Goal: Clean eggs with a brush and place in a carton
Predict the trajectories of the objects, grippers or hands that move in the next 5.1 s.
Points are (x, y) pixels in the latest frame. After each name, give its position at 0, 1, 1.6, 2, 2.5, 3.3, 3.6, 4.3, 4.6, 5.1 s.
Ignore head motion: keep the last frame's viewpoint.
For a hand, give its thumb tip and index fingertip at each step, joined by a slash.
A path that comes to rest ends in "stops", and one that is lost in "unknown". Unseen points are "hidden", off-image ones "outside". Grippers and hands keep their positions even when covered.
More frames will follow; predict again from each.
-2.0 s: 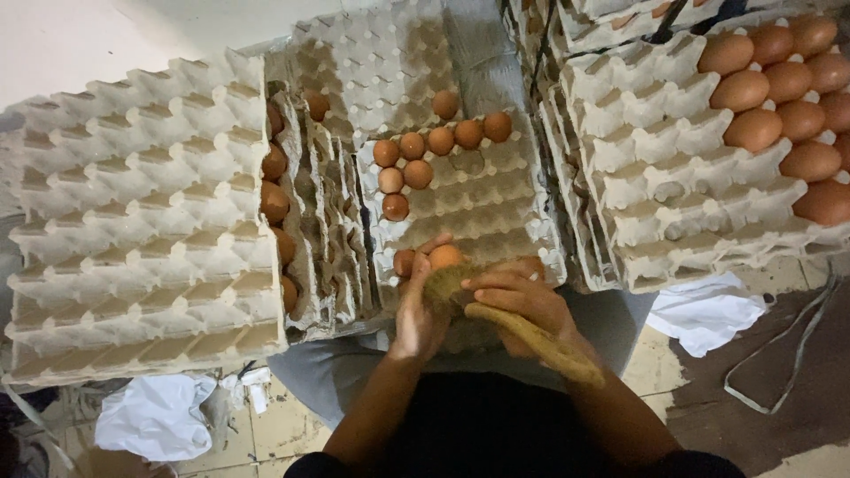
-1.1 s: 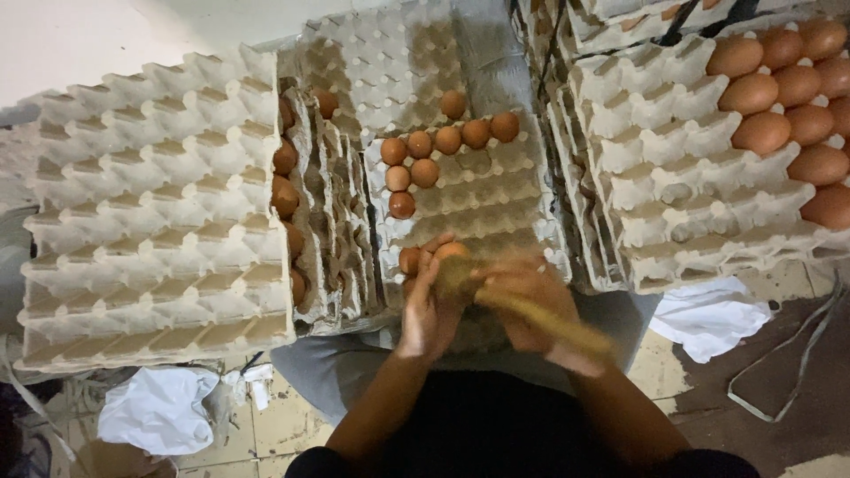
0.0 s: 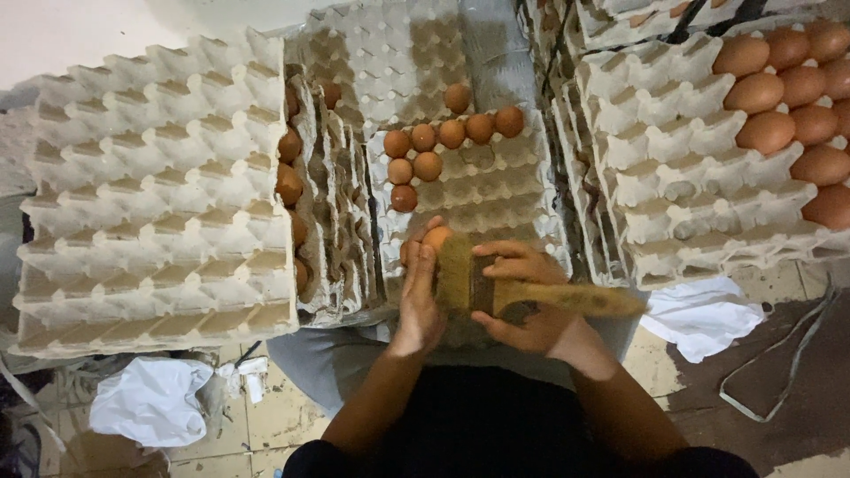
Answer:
wooden-handled paintbrush: (529, 291) (532, 285) (538, 293) (539, 289) (545, 283) (565, 257) (565, 281) (543, 303) (529, 309) (559, 285)
brown egg: (438, 243) hidden (447, 260) (447, 264) (460, 271) (460, 254) (453, 250) (457, 255) (461, 256) (441, 206)
left hand: (426, 250)/(436, 222) (434, 256)/(453, 231) (431, 251)/(455, 230) (424, 253)/(450, 238) (435, 251)/(468, 248) (447, 254)/(457, 226) (443, 254)/(447, 223) (440, 257)/(462, 230) (443, 253)/(457, 241) (457, 218)/(433, 187)
right hand: (470, 308)/(491, 267) (478, 291)/(498, 270) (486, 294)/(504, 274) (490, 290)/(510, 275) (498, 276)/(511, 270) (508, 270)/(523, 255) (496, 284)/(521, 260) (503, 290)/(497, 282) (503, 305)/(490, 288) (519, 262)/(524, 255)

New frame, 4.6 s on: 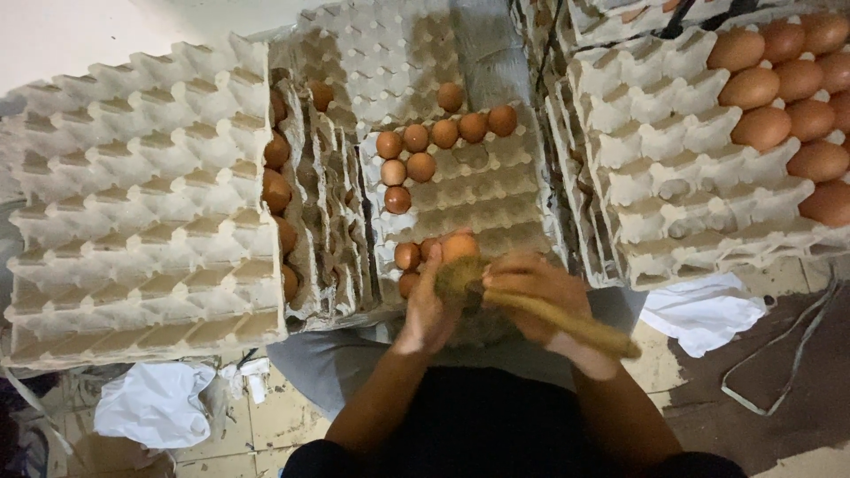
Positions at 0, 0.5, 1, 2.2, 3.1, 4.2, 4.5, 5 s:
wooden-handled paintbrush: (529, 304) (558, 280) (536, 293) (507, 341) (551, 288) (537, 287) (536, 300) (529, 299)
brown egg: (460, 251) (440, 201) (457, 153) (444, 162) stops
brown egg: (761, 127) (761, 127) (761, 127) hidden (460, 183) (446, 267) (444, 264) (449, 274)
left hand: (441, 248)/(456, 236) (456, 212)/(432, 181) (465, 163)/(449, 142) (827, 108)/(834, 114) (460, 185)/(464, 156) (441, 270)/(457, 248) stops
right hand: (502, 300)/(489, 283) (518, 256)/(523, 250) (507, 281)/(505, 268) (497, 337)/(483, 325) (517, 283)/(520, 273) (481, 292)/(516, 272) (483, 311)/(520, 287) (477, 299)/(514, 286)

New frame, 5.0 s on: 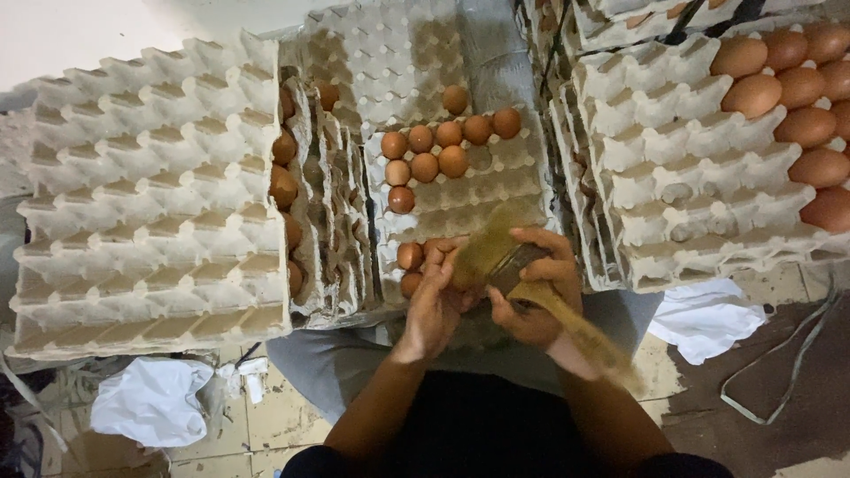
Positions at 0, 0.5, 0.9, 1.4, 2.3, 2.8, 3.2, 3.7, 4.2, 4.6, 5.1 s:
wooden-handled paintbrush: (542, 292) (544, 297) (540, 296) (548, 287) (543, 305) (536, 304) (538, 295) (541, 324) (538, 333) (540, 334) (519, 384)
brown egg: (460, 268) (459, 263) (454, 256) (454, 251) (461, 256) (461, 257) (464, 256) (473, 157) (486, 151) (501, 149) (479, 156)
left hand: (451, 263)/(463, 241) (442, 259)/(462, 235) (440, 258)/(456, 228) (442, 256)/(458, 228) (445, 252)/(465, 236) (443, 255)/(476, 243) (452, 247)/(481, 243) (479, 174)/(467, 139) (483, 166)/(475, 135) (512, 161)/(500, 125) outside
right hand: (490, 292)/(527, 279) (489, 291)/(524, 285) (482, 289)/(516, 279) (488, 281)/(507, 261) (495, 293)/(499, 271) (492, 302)/(502, 286) (496, 280)/(512, 268) (494, 306)/(508, 298) (497, 320)/(506, 309) (496, 329)/(506, 317) (483, 352)/(476, 343)

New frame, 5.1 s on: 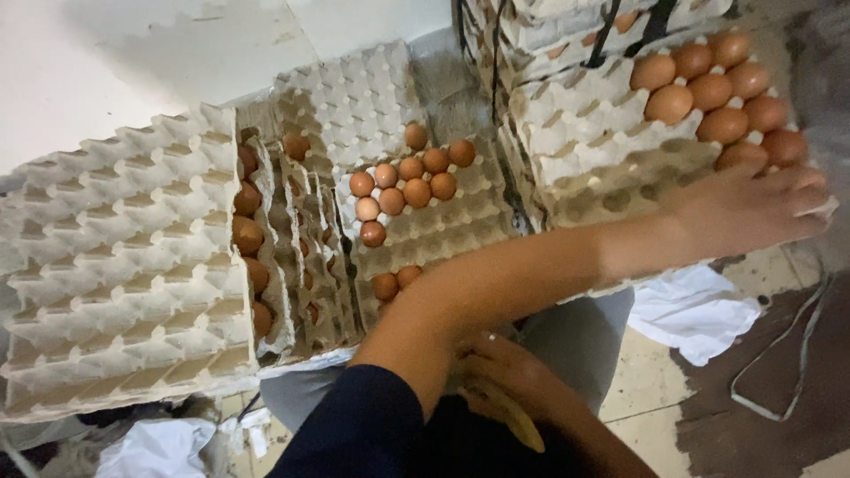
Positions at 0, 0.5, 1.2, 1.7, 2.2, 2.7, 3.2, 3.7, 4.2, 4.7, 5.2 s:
wooden-handled paintbrush: (502, 405) (522, 403) (506, 364) (500, 319) (489, 320) (492, 307) (499, 329) (490, 332) (498, 305) (514, 292) (507, 304)
brown egg: hidden hidden (497, 163) (419, 274) (416, 288) (427, 302) (419, 298) (416, 287) (412, 284) (416, 288) (424, 282)
left hand: (794, 208)/(810, 212) (815, 203)/(817, 201) (499, 169)/(510, 143) (413, 288)/(420, 258) (405, 295)/(419, 266) (412, 302)/(427, 280) (406, 297)/(422, 273) (397, 289)/(416, 262) (403, 290)/(414, 262) (404, 290)/(419, 257) (409, 284)/(426, 257)
right hand: (464, 377)/(457, 368) (485, 367)/(474, 354) (471, 372)/(472, 351) (456, 330)/(475, 300) (443, 329)/(464, 307) (450, 309)/(470, 292) (450, 333)/(468, 313) (445, 335)/(460, 314) (455, 303)/(457, 288) (455, 291)/(469, 279) (454, 304)/(464, 291)

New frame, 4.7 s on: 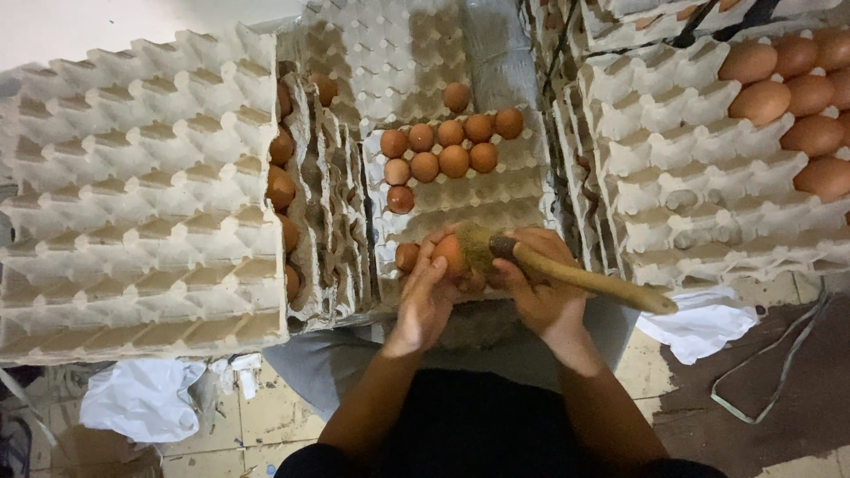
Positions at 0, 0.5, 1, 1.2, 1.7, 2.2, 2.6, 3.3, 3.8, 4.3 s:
wooden-handled paintbrush: (558, 271) (550, 283) (535, 298) (570, 250) (563, 272) (573, 253) (555, 296) (536, 321) (495, 329) (489, 329)
brown egg: (450, 254) (458, 248) (460, 250) (458, 245) (460, 258) (461, 250) (513, 155) (512, 142) (511, 133) (511, 133)
left hand: (438, 254)/(454, 221) (441, 248)/(460, 222) (447, 256)/(459, 231) (458, 260)/(453, 222) (474, 274)/(461, 235) (469, 266)/(448, 231) (518, 167)/(512, 134) (556, 142)/(560, 106) (792, 94)/(812, 82) (789, 63)/(803, 58)
right hand: (493, 262)/(509, 251) (492, 276)/(504, 263) (481, 292)/(487, 274) (514, 251)/(530, 248) (503, 263)/(514, 253) (517, 246)/(533, 244) (509, 292)/(517, 283) (498, 318)/(496, 306) (503, 340)/(495, 330) (504, 345)/(496, 333)

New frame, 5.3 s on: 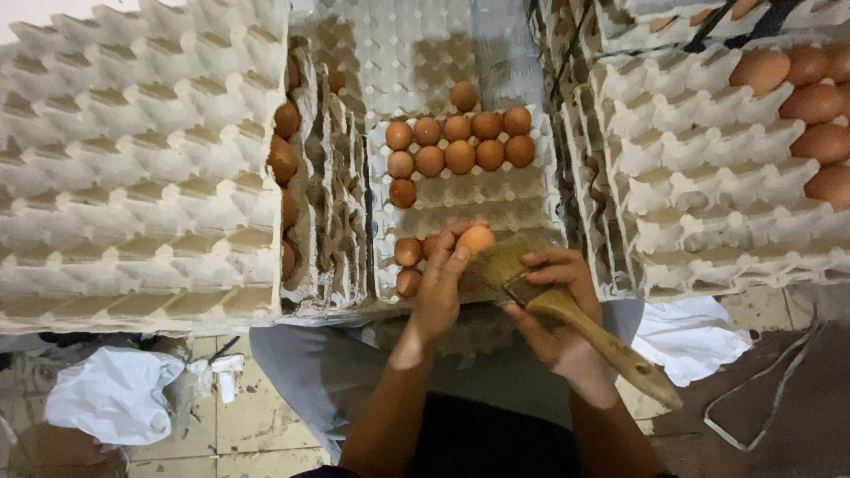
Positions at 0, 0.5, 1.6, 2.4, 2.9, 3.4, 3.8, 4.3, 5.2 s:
wooden-handled paintbrush: (564, 312) (551, 269) (537, 285) (537, 281) (536, 304) (545, 281) (552, 282) (541, 300) (574, 262)
brown egg: (474, 242) (455, 245) (453, 253) (454, 257) (449, 251) (449, 259) (456, 261) (454, 257) (463, 264)
left hand: (465, 247)/(481, 225) (446, 247)/(463, 222) (436, 255)/(456, 229) (437, 255)/(455, 231) (437, 255)/(452, 230) (430, 259)/(447, 232) (442, 266)/(451, 235) (438, 264)/(453, 242) (477, 283)/(458, 243)
right hand: (513, 300)/(536, 275) (482, 283)/(524, 242) (481, 291)/(516, 270) (479, 283)/(522, 265) (475, 307)/(510, 285) (486, 288)/(528, 268) (494, 292)/(534, 271) (481, 303)/(519, 283) (501, 263)/(547, 242)

